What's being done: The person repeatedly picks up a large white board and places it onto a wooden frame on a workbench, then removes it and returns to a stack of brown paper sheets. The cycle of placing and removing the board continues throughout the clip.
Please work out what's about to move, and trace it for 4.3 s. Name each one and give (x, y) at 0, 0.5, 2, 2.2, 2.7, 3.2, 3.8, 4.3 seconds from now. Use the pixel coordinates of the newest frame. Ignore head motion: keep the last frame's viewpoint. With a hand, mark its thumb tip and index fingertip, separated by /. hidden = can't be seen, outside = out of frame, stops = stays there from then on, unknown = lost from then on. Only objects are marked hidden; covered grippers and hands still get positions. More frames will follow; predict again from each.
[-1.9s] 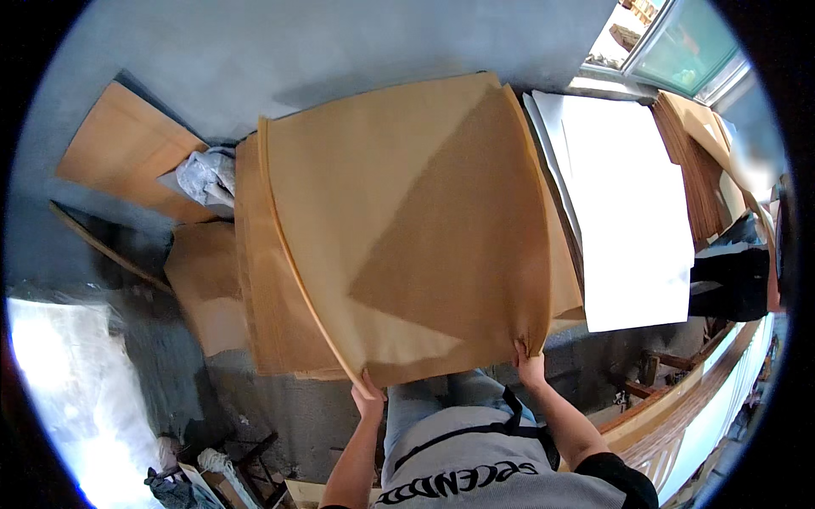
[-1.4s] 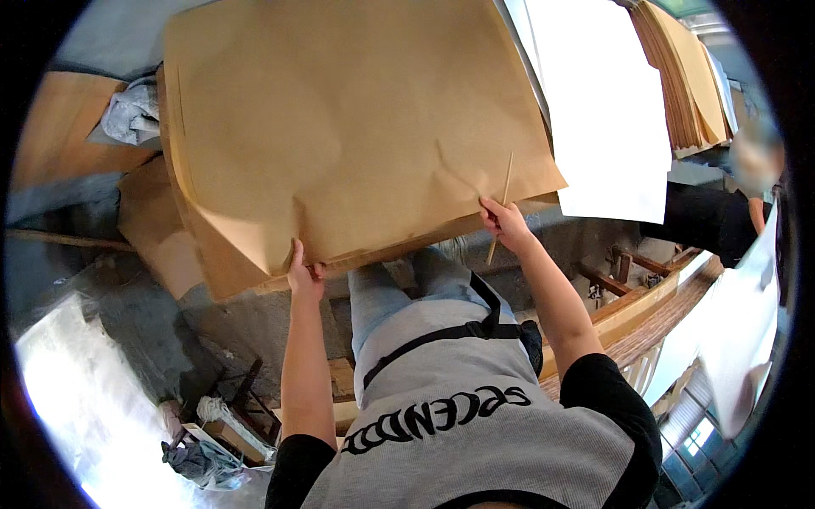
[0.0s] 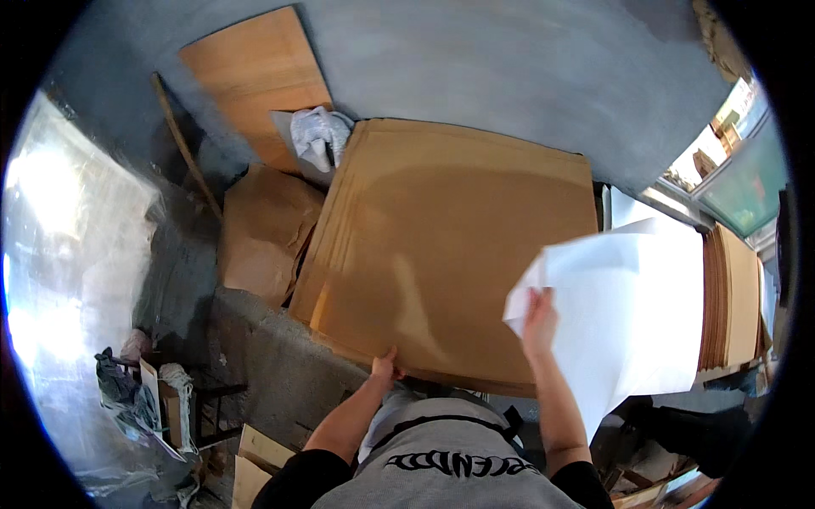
thin wooden stick: hidden (359, 309) (585, 392) (583, 397) (577, 403) (562, 408) (555, 401) (554, 390)
bunch of brown paper sheets: (452, 261) (364, 333) (337, 300) (337, 301) (338, 295) (340, 262) (350, 241) (367, 245)
large white sheet: (605, 312) (455, 235) (464, 281) (464, 287) (460, 293) (483, 290) (505, 285) (521, 282)
left hand: (394, 346)/(396, 351) (404, 359)/(411, 367) (348, 358)/(357, 365) (345, 357)/(355, 363) (344, 356)/(350, 362) (338, 354)/(341, 358) (326, 349)/(331, 353) (357, 345)/(365, 352)
right hand: (535, 294)/(537, 295) (374, 324)/(378, 318) (587, 374)/(586, 375) (585, 380)/(583, 383) (580, 386)/(578, 389) (563, 391)/(559, 399) (558, 385)/(550, 389) (551, 373)/(542, 386)

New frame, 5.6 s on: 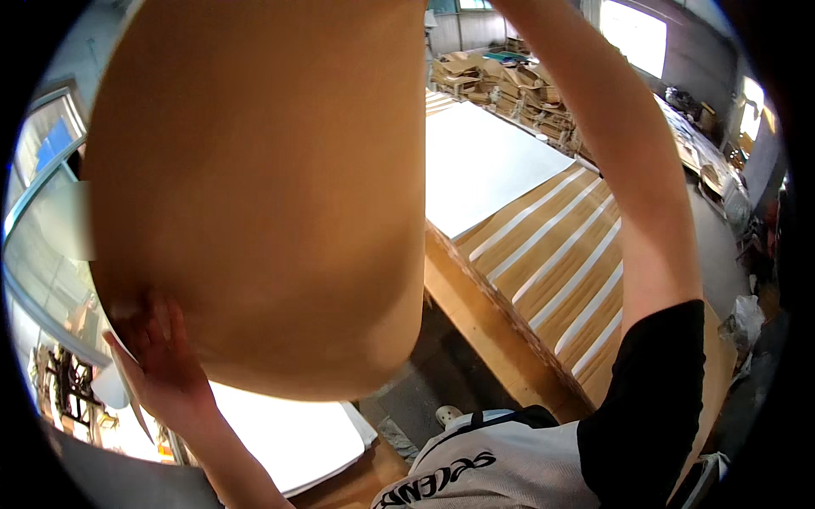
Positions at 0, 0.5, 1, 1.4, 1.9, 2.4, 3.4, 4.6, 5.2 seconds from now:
bunch of brown paper sheets: (261, 204) (373, 63) (494, 31) (447, 81) (407, 129) (409, 138) (401, 143) (388, 143) (397, 125)
large white sheet: (112, 375) (197, 73) (357, 24) (502, 121) (462, 181) (466, 187) (456, 190) (446, 194) (444, 190)
left hand: (108, 338)/(119, 301) (225, 41)/(242, 28) (342, 21)/(355, 16) (373, 56)/(383, 53) (384, 168)/(391, 174) (384, 183)/(389, 187) (364, 170)/(363, 175) (362, 169)/(358, 172) (372, 182)/(377, 176)

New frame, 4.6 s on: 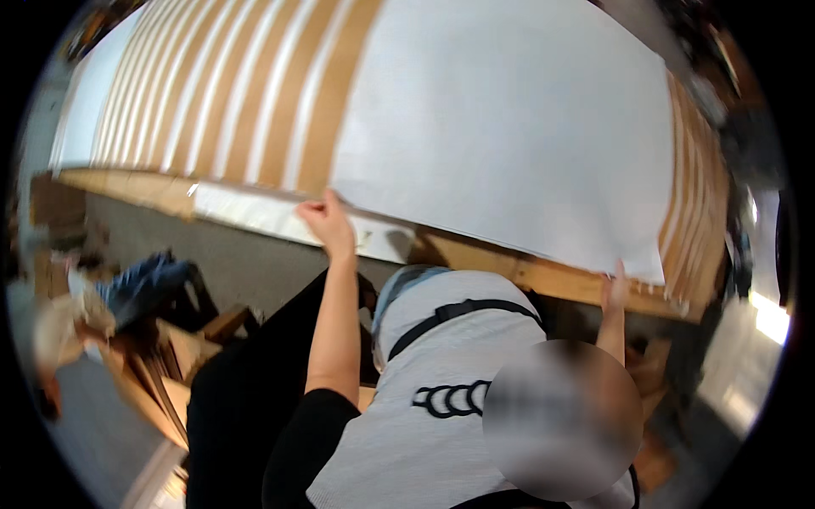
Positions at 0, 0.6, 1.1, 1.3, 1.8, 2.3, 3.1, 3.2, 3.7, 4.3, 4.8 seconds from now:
thin wooden stick: hidden (613, 280) (606, 273) (603, 271) (587, 310) (604, 287) (516, 161) (456, 142) (364, 146) (549, 222) (623, 292)
bunch of brown paper sheets: (334, 89) (404, 51) (421, 45) (427, 44) (391, 33) (352, 44) (337, 57) (335, 58) (330, 56) (398, 17) (398, 17)
large white sheet: (503, 127) (513, 138) (517, 137) (514, 138) (518, 118) (522, 96) (514, 91) (513, 92) (504, 82) (554, 99) (554, 99)
left hand: (333, 191)/(328, 199) (415, 222)/(421, 209) (413, 220)/(418, 208) (413, 222)/(418, 210) (415, 219)/(416, 205) (409, 194)/(413, 204) (417, 204)/(422, 207) (417, 205)/(420, 208) (418, 213)/(424, 215) (382, 193)/(402, 200) (426, 227)/(427, 231)
right hand: (621, 262)/(616, 256) (614, 262)/(606, 261) (603, 259)/(601, 266) (602, 259)/(601, 264) (605, 272)/(594, 273) (609, 264)/(593, 269) (506, 153)/(498, 149) (432, 137)/(421, 131) (341, 161)/(329, 158) (537, 205)/(536, 197) (614, 298)/(614, 296)

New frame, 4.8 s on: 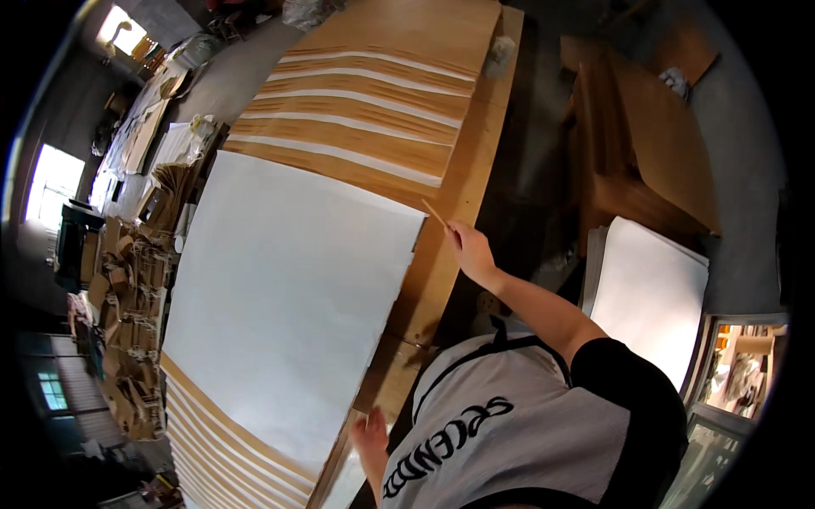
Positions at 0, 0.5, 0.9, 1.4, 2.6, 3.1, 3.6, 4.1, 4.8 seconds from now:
thin wooden stick: (443, 223) (526, 246) (555, 194) (615, 146) (661, 105) stops
left hand: (356, 418)/(366, 409) (462, 253)/(463, 251) (468, 162)/(470, 163) (540, 88)/(542, 94) (612, 66)/(612, 69) (621, 64)/(626, 68) (607, 63)/(617, 72) stops
right hand: (447, 239)/(447, 234) (530, 247)/(527, 248) (560, 195)/(556, 198) (617, 145)/(616, 151) (662, 106)/(660, 106) (665, 105)/(663, 106) (667, 110)/(666, 112) (665, 110)/(663, 111) (662, 106)/(661, 108)

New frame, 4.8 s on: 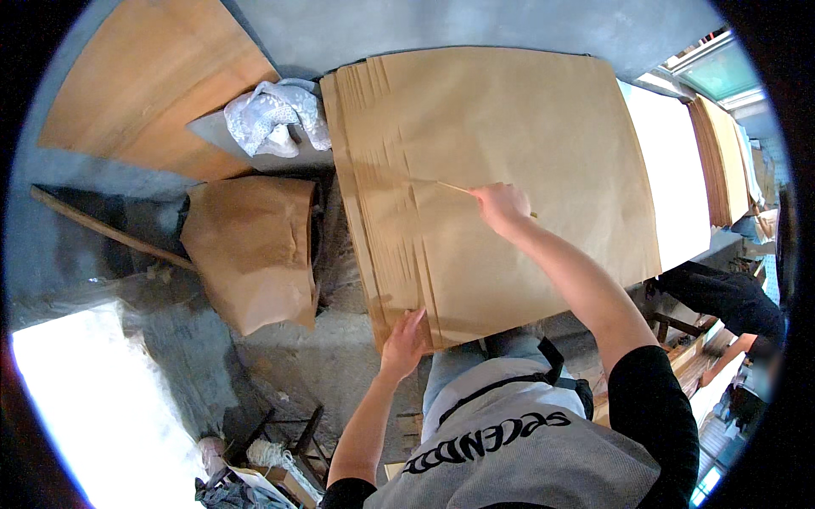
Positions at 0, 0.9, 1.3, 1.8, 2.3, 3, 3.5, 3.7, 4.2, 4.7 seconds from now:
thin wooden stick: (484, 197) (520, 238) (626, 277) (600, 310) (622, 300) (613, 286) (645, 298) (663, 294) (648, 278) (654, 276)
bunch of brown paper sheets: (522, 191) (520, 211) (517, 222) (516, 224) (503, 223) (501, 217) (529, 206) (526, 206) (527, 204) (529, 197)
large white sheet: (671, 172) (671, 172) (671, 172) (671, 172) (671, 172) (671, 172) (671, 172) (671, 172) (653, 197) (656, 185)
left hand: (422, 340)/(420, 311) (404, 243)/(401, 240) (432, 348)/(435, 322) (489, 310)/(495, 313) (495, 332)/(500, 334) (499, 326)/(500, 328) (475, 333)/(479, 336) (469, 331)/(473, 335) (461, 335)/(461, 339) (470, 335)/(472, 340)
right hand: (474, 198)/(463, 194) (511, 239)/(500, 230) (630, 284)/(630, 277) (601, 322)/(599, 323) (626, 309)/(629, 311) (613, 286)/(612, 282) (646, 298)/(646, 298) (659, 289)/(658, 290) (642, 279)/(642, 281) (648, 274)/(648, 276)

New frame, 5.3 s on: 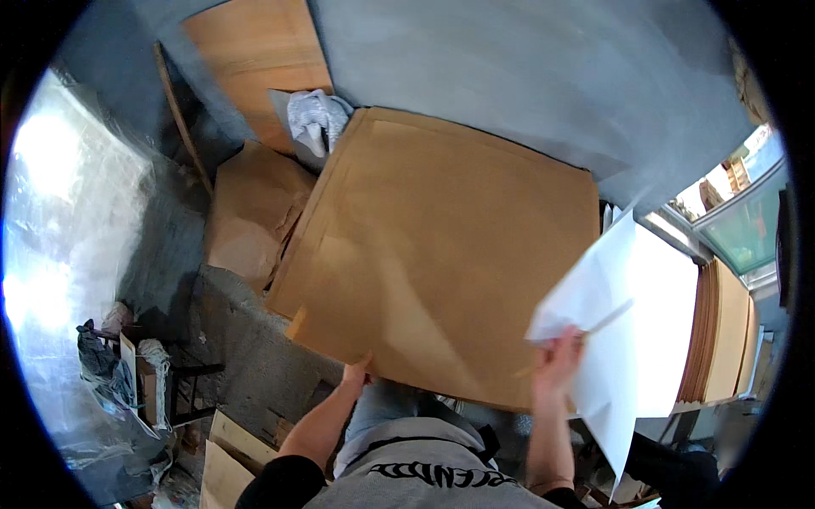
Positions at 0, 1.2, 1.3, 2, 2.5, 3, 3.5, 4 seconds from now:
thin wooden stick: (555, 354) (515, 418) (536, 408) (560, 407) (566, 408) (562, 405) (536, 411) (533, 406)
bunch of brown paper sheets: (446, 261) (419, 379) (422, 379) (319, 287) (319, 291) (322, 282) (331, 249) (348, 241)
large white sheet: (599, 331) (464, 272) (468, 271) (462, 288) (459, 294) (459, 297) (471, 296) (491, 293)
left hand: (369, 351)/(368, 357) (364, 351)/(364, 358) (364, 351)/(364, 358) (327, 351)/(339, 356) (323, 349)/(332, 354) (322, 348)/(327, 352) (309, 344)/(315, 349) (331, 344)/(339, 352)
right hand: (573, 330)/(570, 332) (524, 391)/(518, 394) (537, 391)/(531, 392) (558, 397)/(556, 402) (560, 401)/(558, 404) (556, 403)/(552, 406) (531, 402)/(524, 406) (528, 398)/(518, 408)

